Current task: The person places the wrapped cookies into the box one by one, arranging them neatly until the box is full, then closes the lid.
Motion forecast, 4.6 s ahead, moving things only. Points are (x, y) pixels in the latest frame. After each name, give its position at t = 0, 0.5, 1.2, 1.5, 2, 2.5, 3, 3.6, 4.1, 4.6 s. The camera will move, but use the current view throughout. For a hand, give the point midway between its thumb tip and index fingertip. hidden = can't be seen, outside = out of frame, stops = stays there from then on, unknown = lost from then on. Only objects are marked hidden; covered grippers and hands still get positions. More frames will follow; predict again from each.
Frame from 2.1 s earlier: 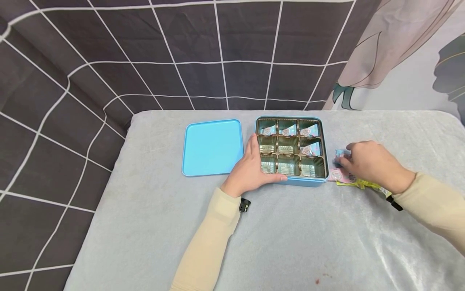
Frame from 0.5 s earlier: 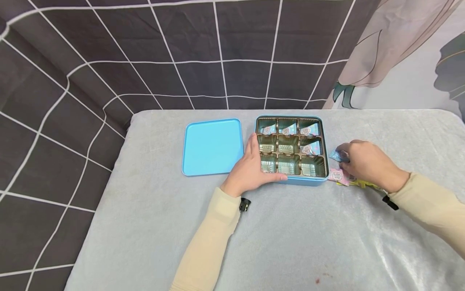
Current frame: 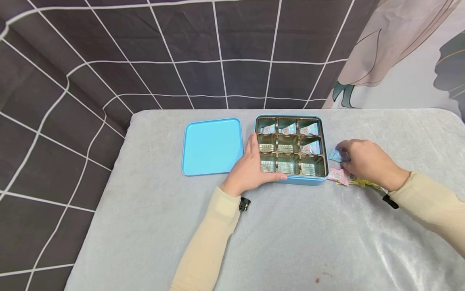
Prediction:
blue wrapped cookie: (339, 156) (339, 156) (340, 154) (342, 152) (343, 149) (346, 143) (345, 141) (339, 139) (333, 139) (323, 138)
right hand: (346, 157) (347, 157) (348, 155) (348, 152) (351, 150) (353, 145) (352, 142) (347, 141) (339, 140) (329, 139)

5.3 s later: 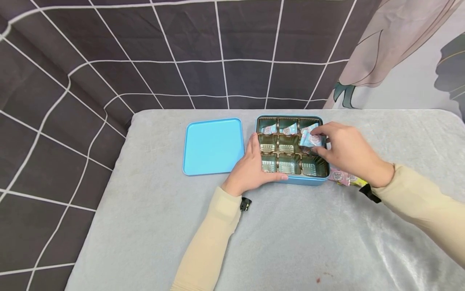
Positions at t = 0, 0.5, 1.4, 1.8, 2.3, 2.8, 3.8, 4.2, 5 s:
blue wrapped cookie: (312, 141) (305, 141) (294, 142) (291, 143) (288, 144) stops
right hand: (318, 142) (310, 144) (298, 145) (296, 146) (293, 147) (290, 146) (288, 148) (289, 145) (289, 143)

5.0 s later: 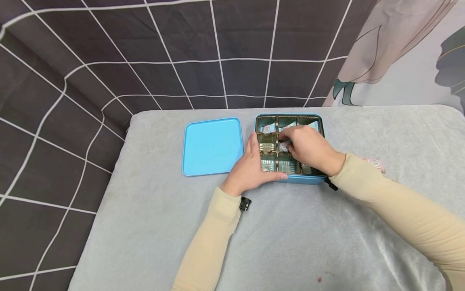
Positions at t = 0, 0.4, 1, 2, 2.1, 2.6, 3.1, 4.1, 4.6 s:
right hand: (288, 142) (288, 143) (291, 141) (316, 138) (317, 138) (331, 138) (338, 149) (343, 170) (342, 174)

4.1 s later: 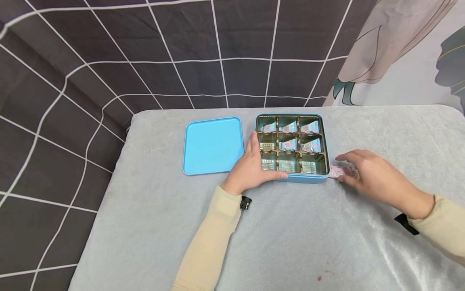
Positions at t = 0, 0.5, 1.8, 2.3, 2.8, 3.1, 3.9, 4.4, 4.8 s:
pink wrapped cookie: (339, 172) (340, 172) (341, 169) (342, 166) (344, 159) (347, 153) (344, 147) (327, 145) (310, 143)
right hand: (343, 169) (342, 173) (345, 171) (349, 168) (354, 162) (358, 157) (352, 149) (336, 146) (318, 143)

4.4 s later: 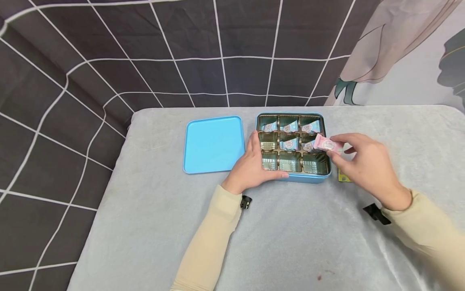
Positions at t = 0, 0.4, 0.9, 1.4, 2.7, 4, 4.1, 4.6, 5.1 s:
pink wrapped cookie: (328, 145) (312, 143) (300, 142) (292, 141) (275, 142) (269, 143) stops
right hand: (338, 146) (320, 143) (306, 142) (298, 141) (280, 139) (275, 139) (275, 139) (272, 140) (274, 145)

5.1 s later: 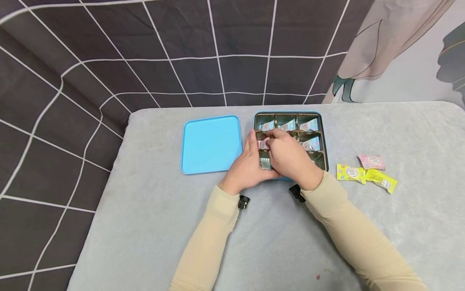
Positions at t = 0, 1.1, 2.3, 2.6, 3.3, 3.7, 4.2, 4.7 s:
right hand: (271, 144) (274, 141) (312, 130) (323, 135) (353, 148) (365, 153) (380, 159) (381, 161)

